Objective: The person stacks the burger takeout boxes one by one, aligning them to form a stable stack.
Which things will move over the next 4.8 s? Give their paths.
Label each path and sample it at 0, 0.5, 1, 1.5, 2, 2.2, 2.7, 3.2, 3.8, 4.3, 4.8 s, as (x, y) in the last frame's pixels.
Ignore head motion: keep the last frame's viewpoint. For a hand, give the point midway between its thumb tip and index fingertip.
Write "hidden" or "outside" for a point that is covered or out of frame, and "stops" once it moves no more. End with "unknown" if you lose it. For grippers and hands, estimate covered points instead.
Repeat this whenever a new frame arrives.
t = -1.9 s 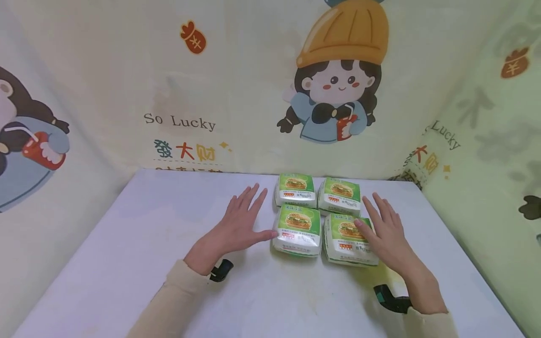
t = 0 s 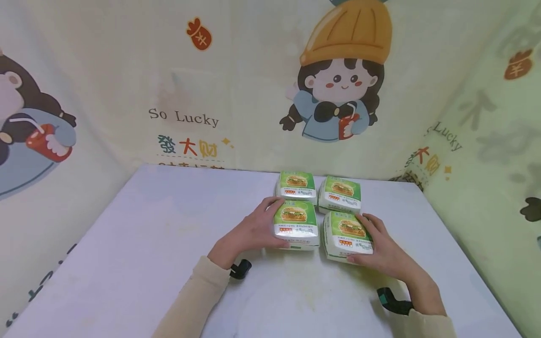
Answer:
green and white burger box: (295, 225) (286, 234) (283, 245) (288, 250) (281, 257) stops
green and white burger box: (348, 238) (348, 238) (348, 238) (348, 236) (350, 235) (350, 233) (347, 221) (335, 216) (303, 228) (303, 234) (296, 229)
left hand: (287, 224) (275, 233) (274, 243) stops
right hand: (353, 237) (352, 236) (353, 236) (353, 235) (354, 234) (354, 232) (350, 223) (338, 218) (319, 223) (310, 229) (309, 234)

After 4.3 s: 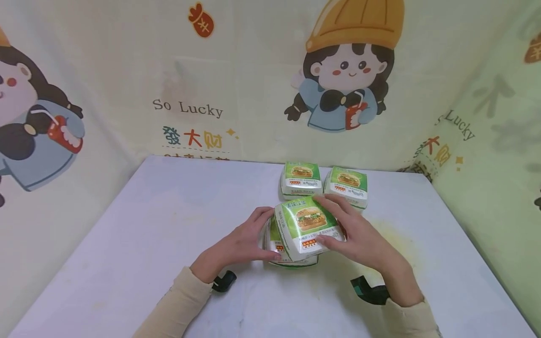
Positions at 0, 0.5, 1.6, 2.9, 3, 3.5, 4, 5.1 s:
green and white burger box: (308, 226) (300, 220) (295, 225) (289, 228) stops
right hand: (315, 221) (314, 226) (310, 231) (347, 182) (347, 179) (353, 177) (351, 187) (357, 182)

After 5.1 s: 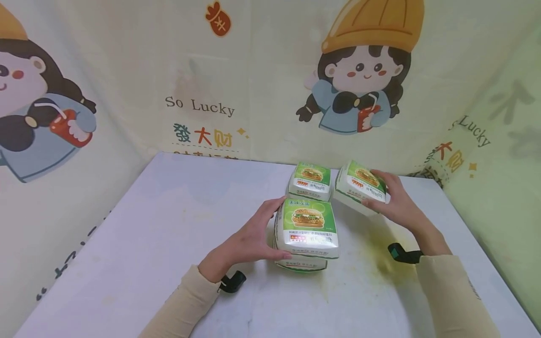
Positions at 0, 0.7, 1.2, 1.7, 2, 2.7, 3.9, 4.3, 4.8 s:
green and white burger box: (361, 188) (348, 182) (335, 191) (322, 202) (315, 208) (314, 211) stops
right hand: (369, 185) (357, 181) (344, 191) (329, 206) (322, 212) (322, 215) (336, 172) (324, 183) (322, 189)

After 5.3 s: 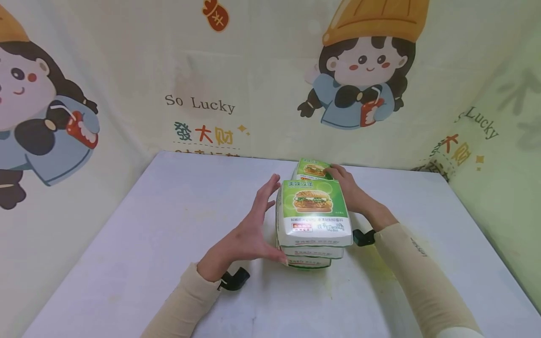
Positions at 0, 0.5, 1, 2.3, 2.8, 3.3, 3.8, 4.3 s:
green and white burger box: (313, 172) (312, 170) (314, 172) (341, 161) (352, 141) (347, 148) (337, 172) (327, 183)
left hand: (283, 220) (289, 213) (294, 213) stops
right hand: (325, 184) (321, 178) (322, 182) (350, 158) (363, 137) (361, 140) (350, 166) (340, 187)

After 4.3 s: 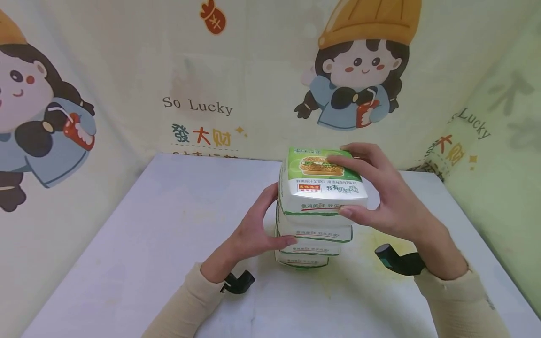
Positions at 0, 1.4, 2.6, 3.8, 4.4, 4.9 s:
right hand: (336, 186) (338, 186) (335, 182) (339, 180) (340, 182) (342, 176)

